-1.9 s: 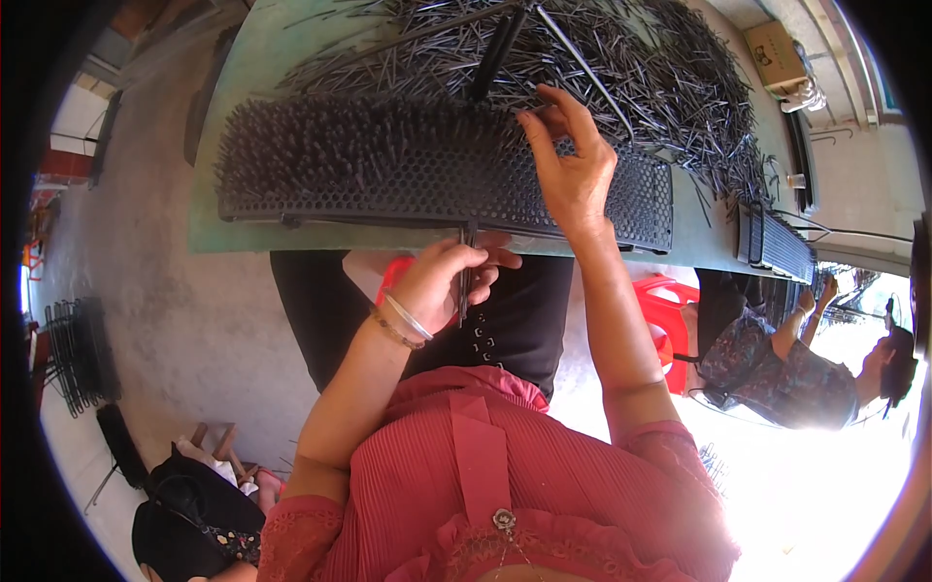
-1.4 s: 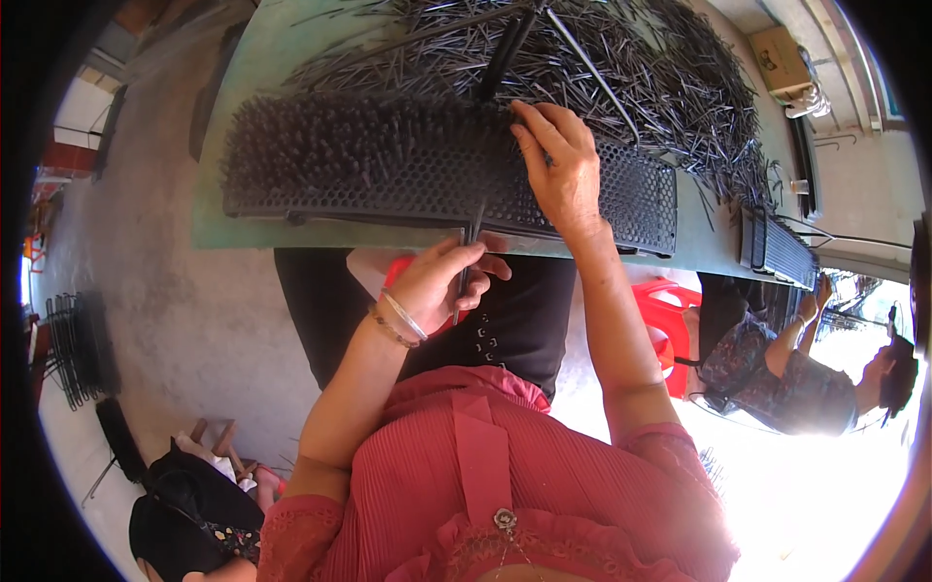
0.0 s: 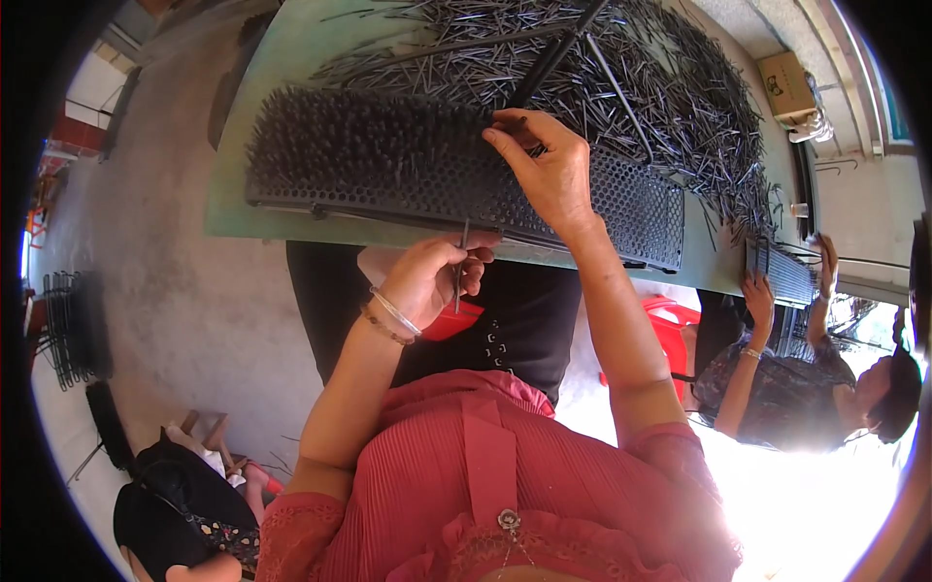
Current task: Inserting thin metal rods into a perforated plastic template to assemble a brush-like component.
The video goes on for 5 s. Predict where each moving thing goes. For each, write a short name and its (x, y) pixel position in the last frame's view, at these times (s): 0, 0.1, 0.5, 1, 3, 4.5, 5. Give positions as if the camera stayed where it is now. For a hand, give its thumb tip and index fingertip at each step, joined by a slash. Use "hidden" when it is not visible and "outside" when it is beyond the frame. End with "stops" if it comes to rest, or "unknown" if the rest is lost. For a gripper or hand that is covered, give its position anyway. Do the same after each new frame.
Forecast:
thick bundle of thin dark metal rods: hidden hidden hidden hidden hidden (582, 82) (528, 35)
left hand: (458, 249)/(492, 243) (458, 250)/(492, 244) (467, 253)/(496, 245) (464, 246)/(493, 236) (574, 127)/(607, 81) (569, 112)/(576, 87) (490, 53)/(504, 26)
right hand: (494, 134)/(500, 118) (493, 136)/(502, 112) (496, 138)/(506, 108) (495, 163)/(500, 150) (669, 279)/(677, 270) (669, 273)/(675, 266) (671, 270)/(677, 263)

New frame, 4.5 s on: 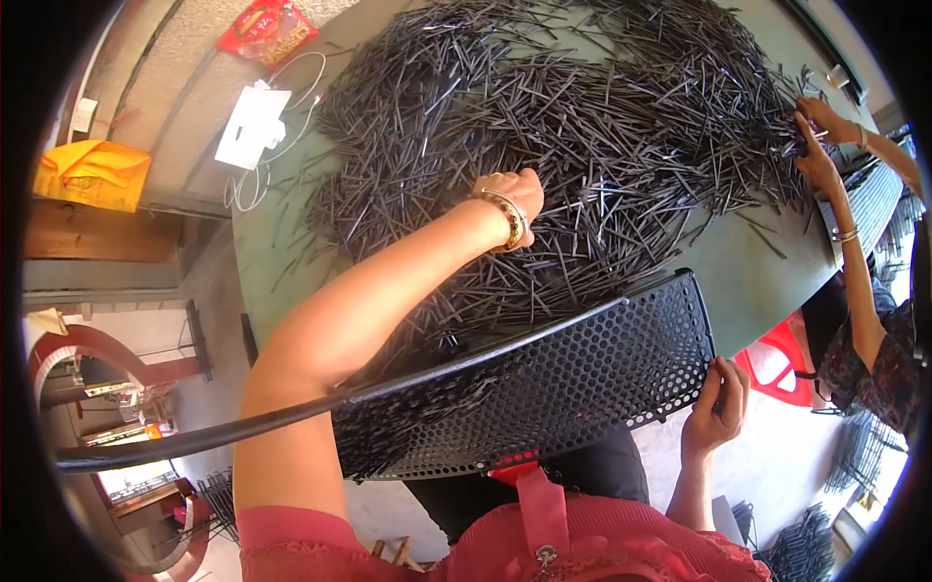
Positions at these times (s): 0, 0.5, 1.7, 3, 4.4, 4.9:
thick bundle of thin dark metal rods: (513, 182) (415, 192) (273, 274) (243, 244) (436, 488) (516, 481)
left hand: (522, 233)/(511, 192) (397, 251)/(387, 205) (281, 266)/(282, 258) (231, 214)/(245, 219) (461, 513)/(462, 476) (534, 503)/(538, 480)
right hand: (716, 370)/(720, 361) (717, 367)/(720, 358) (722, 346)/(725, 333) (723, 352)/(727, 335) (470, 446)/(458, 427) (479, 427)/(468, 412)

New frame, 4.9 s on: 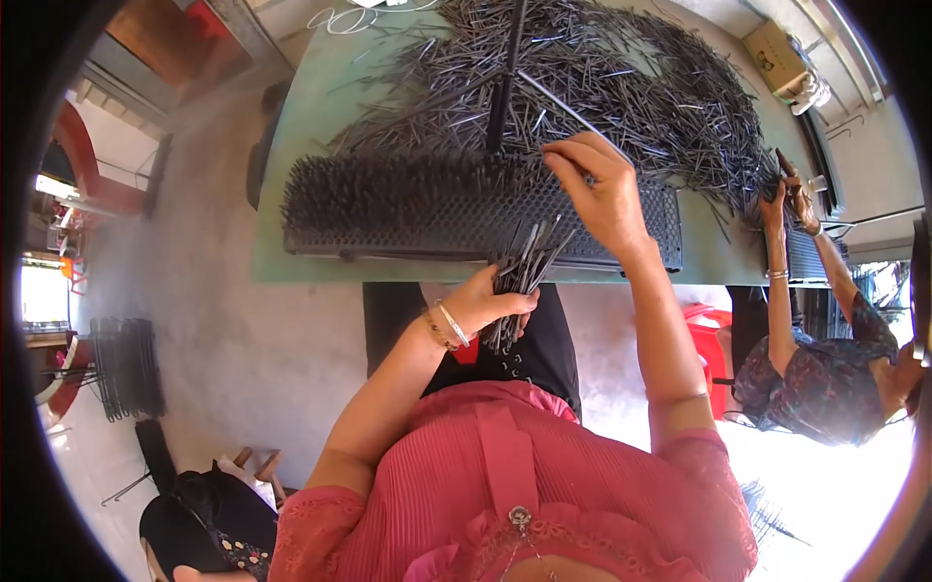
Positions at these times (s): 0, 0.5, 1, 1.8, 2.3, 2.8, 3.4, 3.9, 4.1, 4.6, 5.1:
thick bundle of thin dark metal rods: (518, 282) (486, 297) (481, 298) (481, 299) (475, 303) (451, 294) stops
left hand: (531, 306)/(535, 292) (497, 319)/(501, 298) (493, 315)/(497, 302) (499, 311)/(505, 301) (489, 322)/(499, 304) (468, 303)/(476, 285) (475, 307)/(485, 283) (473, 303)/(482, 298) (469, 304)/(478, 297) (472, 306)/(476, 301) (477, 303)/(475, 301)
right hand: (555, 160)/(552, 149) (509, 165)/(509, 158) (499, 175)/(499, 164) (480, 258)/(465, 240) (478, 194)/(473, 168) (450, 183)/(447, 166) (470, 227)/(469, 226) (482, 158)/(480, 147) (474, 159)/(471, 146) (471, 174)/(469, 161) (468, 185)/(467, 170)

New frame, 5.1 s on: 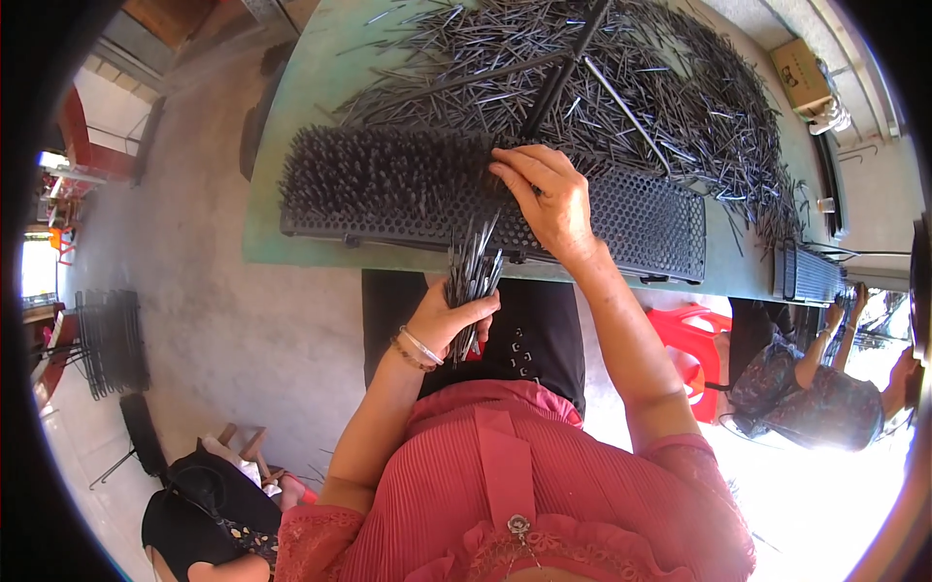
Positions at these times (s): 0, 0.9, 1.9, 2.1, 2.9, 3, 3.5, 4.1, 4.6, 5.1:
thick bundle of thin dark metal rods: (472, 288) (469, 286) (477, 285) (491, 290) (486, 293) (486, 295) (489, 291) (504, 308) (507, 315) (494, 288)
left hand: (497, 304)/(493, 300) (489, 295)/(492, 297) (498, 304)/(499, 297) (510, 304)/(512, 297) (482, 272)/(503, 291) (486, 276)/(503, 292) (506, 300)/(515, 293) (521, 331)/(527, 315) (525, 334)/(530, 316) (512, 304)/(516, 291)
right hand: (500, 174)/(499, 158) (498, 146)/(491, 128) (503, 211)/(501, 205) (516, 213)/(512, 208) (515, 166)/(526, 160) (505, 171)/(516, 165) (500, 172)/(505, 159) (514, 243)/(508, 252) (529, 240)/(519, 247) (545, 188)/(536, 186)

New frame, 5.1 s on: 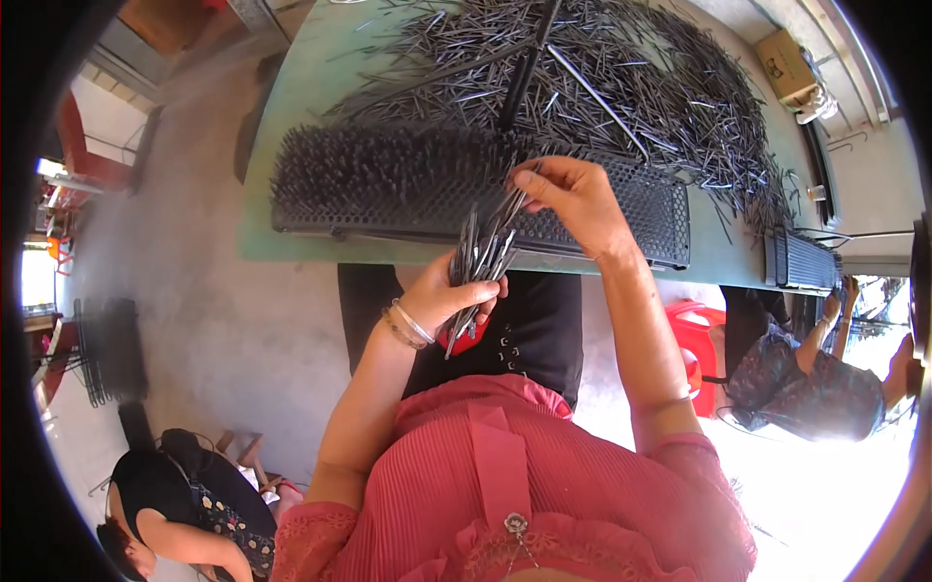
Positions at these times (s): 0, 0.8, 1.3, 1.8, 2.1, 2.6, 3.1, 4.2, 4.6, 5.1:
thick bundle of thin dark metal rods: (478, 274) (468, 280) (463, 281) (467, 283) (464, 280) (481, 215) (517, 246) (472, 285) (457, 278) (446, 269)
left hand: (495, 288)/(500, 277) (475, 255)/(489, 265) (480, 262)/(486, 270) (489, 271)/(498, 260) (483, 266)/(491, 251) (524, 216)/(508, 185) (542, 256)/(533, 207) (491, 280)/(498, 272) (481, 269)/(485, 259) (468, 270)/(474, 261)
right hand: (524, 175)/(516, 174) (501, 204)/(494, 204) (532, 183)/(527, 173) (500, 152)/(503, 128) (493, 166)/(492, 147) (546, 217)/(508, 204) (549, 209)/(528, 208) (494, 247)/(493, 247) (482, 233)/(481, 244) (502, 172)/(489, 173)

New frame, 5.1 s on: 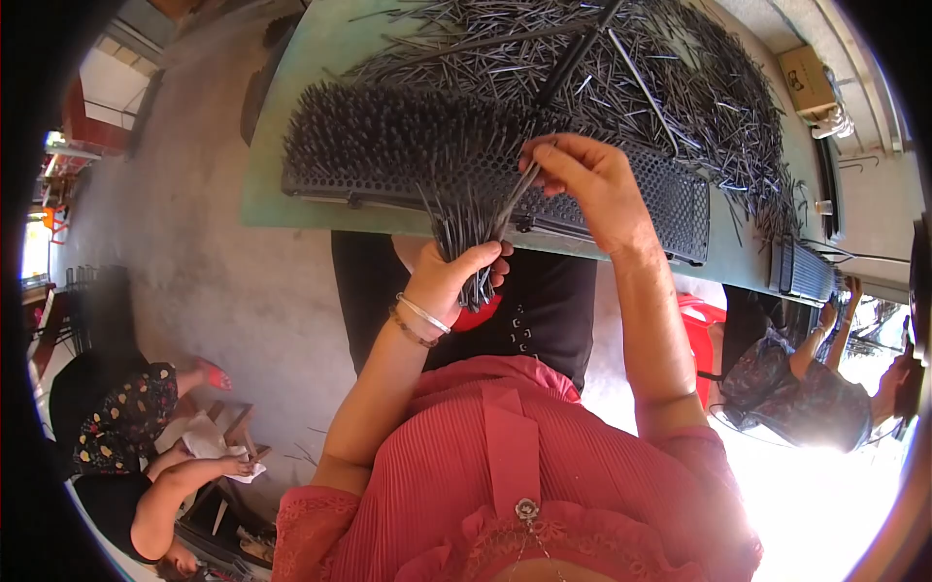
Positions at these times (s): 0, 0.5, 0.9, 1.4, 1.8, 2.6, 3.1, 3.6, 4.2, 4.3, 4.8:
thick bundle of thin dark metal rods: (469, 244) (472, 249) (475, 254) (481, 261) (489, 263) (507, 252) (497, 250) (486, 248) (478, 237) stops
left hand: (494, 248)/(499, 238) (498, 253)/(502, 242) (498, 268)/(500, 254) (500, 271)/(502, 258) (505, 280)/(510, 262) (520, 279)/(518, 263) (517, 253)/(522, 250) (510, 253)/(515, 246) (505, 245)/(510, 237) (511, 247)/(517, 238) (506, 234)/(513, 227)
right hand: (542, 149)/(526, 148) (518, 122)/(523, 109) (513, 126)/(517, 112) (495, 136)/(493, 120) (499, 144)/(494, 126) (494, 200)/(493, 188) (531, 116)/(531, 107) (521, 120)/(523, 113) (515, 184)/(518, 175) (512, 206)/(508, 198) (547, 180)/(545, 164)

